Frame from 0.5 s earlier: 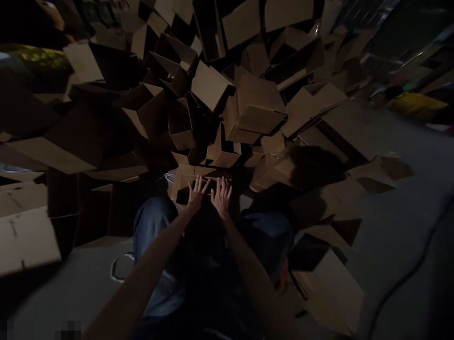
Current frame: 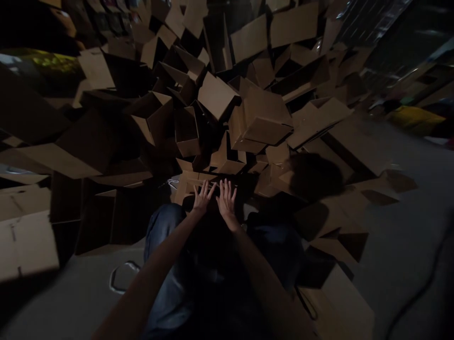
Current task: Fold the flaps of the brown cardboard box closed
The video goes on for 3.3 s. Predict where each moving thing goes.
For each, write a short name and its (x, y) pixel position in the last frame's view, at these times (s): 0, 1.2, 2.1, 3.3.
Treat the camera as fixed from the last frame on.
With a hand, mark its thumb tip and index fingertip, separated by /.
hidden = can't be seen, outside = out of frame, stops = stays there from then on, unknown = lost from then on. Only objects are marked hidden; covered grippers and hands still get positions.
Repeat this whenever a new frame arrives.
left hand: (206, 198)/(214, 184) (208, 199)/(210, 194) stops
right hand: (218, 194)/(220, 182) (218, 192)/(218, 194) (219, 193)/(217, 195) (216, 193)/(218, 185)

